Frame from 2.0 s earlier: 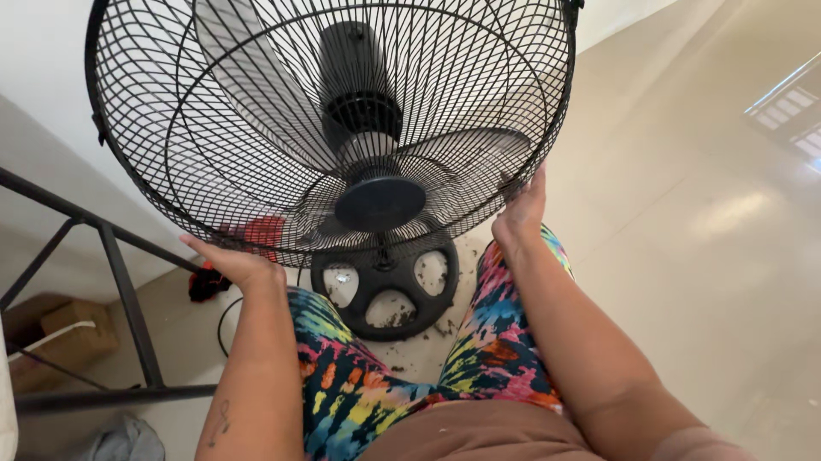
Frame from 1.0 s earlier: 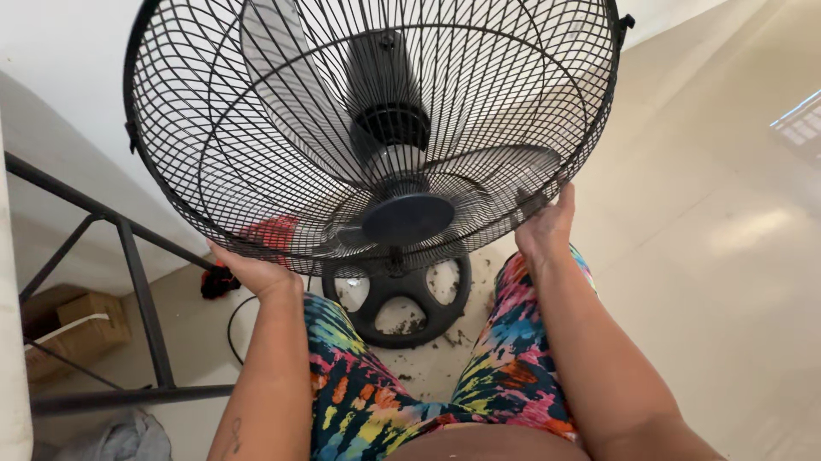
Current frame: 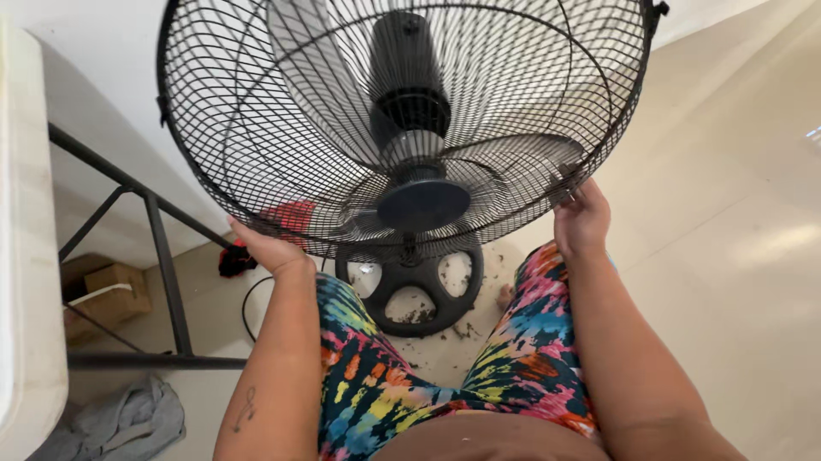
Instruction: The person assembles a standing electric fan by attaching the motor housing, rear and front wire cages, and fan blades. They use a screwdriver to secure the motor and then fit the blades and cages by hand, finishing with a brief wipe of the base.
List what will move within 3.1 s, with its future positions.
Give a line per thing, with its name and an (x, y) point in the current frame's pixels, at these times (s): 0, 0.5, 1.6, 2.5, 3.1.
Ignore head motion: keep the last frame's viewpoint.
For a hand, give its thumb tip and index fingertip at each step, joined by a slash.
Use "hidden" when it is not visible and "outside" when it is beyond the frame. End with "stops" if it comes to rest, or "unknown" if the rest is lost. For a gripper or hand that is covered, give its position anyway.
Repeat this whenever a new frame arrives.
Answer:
black standing electric fan: (417, 173) (421, 177) (429, 189) (425, 184) (416, 193)
left hand: (233, 222)/(239, 222) (207, 213)/(253, 201) (271, 201)/(296, 196) (363, 237)/(403, 224) (357, 243)/(408, 230)
right hand: (591, 178)/(571, 169) (618, 163)/(578, 147) (592, 174)/(568, 162) (584, 170)/(558, 160) (584, 190)/(568, 182)

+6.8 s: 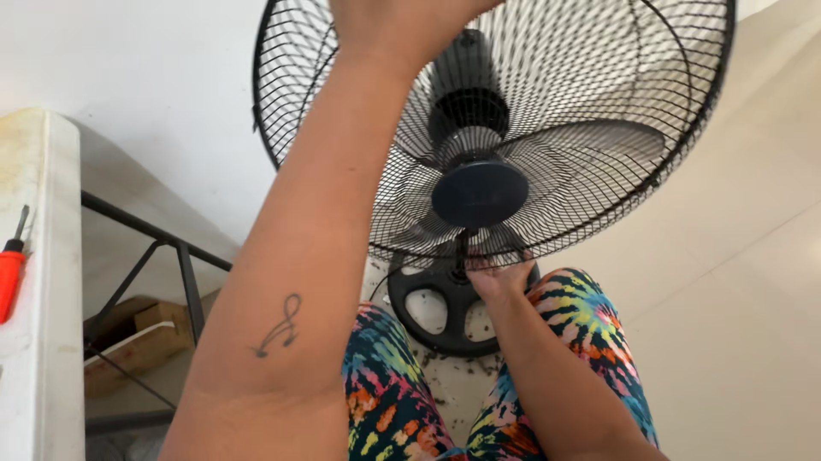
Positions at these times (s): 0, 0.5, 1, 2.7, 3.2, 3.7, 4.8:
black standing electric fan: (475, 173) (486, 181) (471, 213) (377, 317) (377, 317) (433, 233) (442, 97)
red wiping cloth: hidden hidden hidden outside (64, 205) (409, 322) (442, 286)
right hand: (528, 253)/(493, 236) (524, 252)/(512, 238) (529, 255)/(513, 243) (157, 319)/(170, 279) (279, 141)/(266, 65) outside outside

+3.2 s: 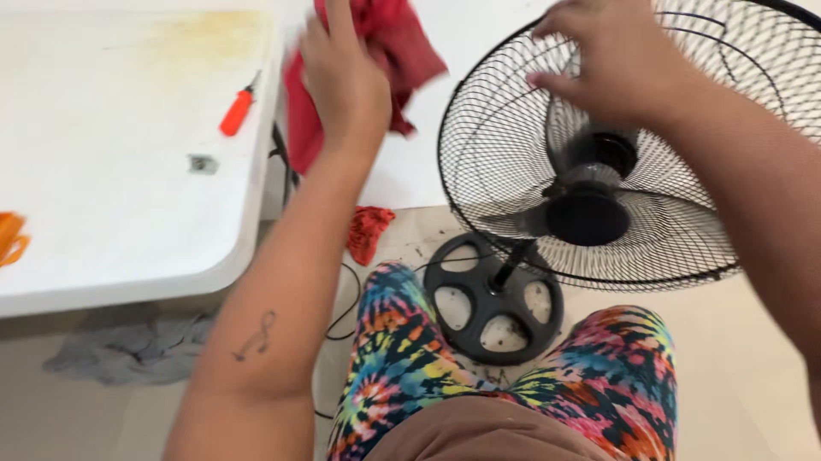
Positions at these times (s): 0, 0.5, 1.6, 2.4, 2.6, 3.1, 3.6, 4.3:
black standing electric fan: (584, 205) (587, 189) (634, 96) outside (658, 1) (690, 5) (658, 24) (652, 93)
red wiping cloth: (372, 70) (463, 292) (522, 258) (532, 152) (490, 222) (513, 203) (468, 154) (502, 195)
left hand: (358, 45)/outside (431, 255)/(438, 251) (502, 223)/(521, 232) (510, 148)/(511, 134) (487, 210)/(478, 203) (499, 197)/(500, 202) (506, 192)/(495, 182) (487, 202)/(484, 187)
right hand: (532, 81)/(548, 33) (653, 7)/(677, 23) outside outside outside outside outside outside

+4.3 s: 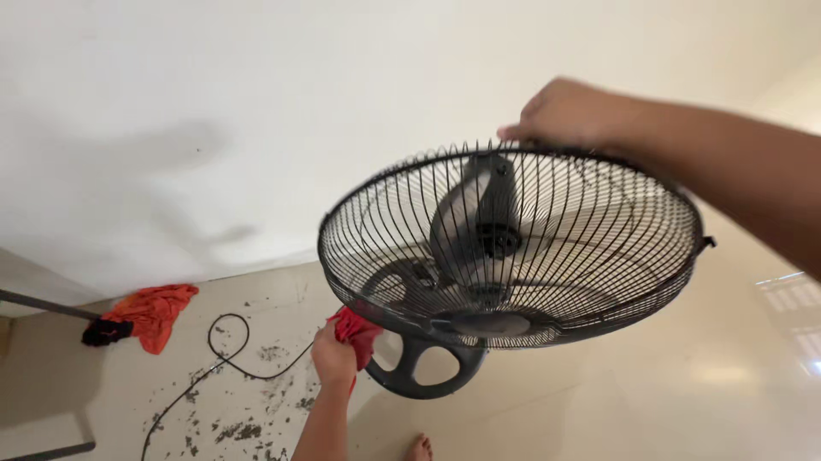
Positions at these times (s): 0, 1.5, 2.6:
black standing electric fan: (481, 282) (497, 255) (497, 255)
red wiping cloth: (357, 334) (397, 365) outside
left hand: (344, 337)/(340, 316) (383, 359)/(371, 346) outside/(304, 444)
right hand: (500, 134)/(526, 150) (464, 287)/(473, 266) outside

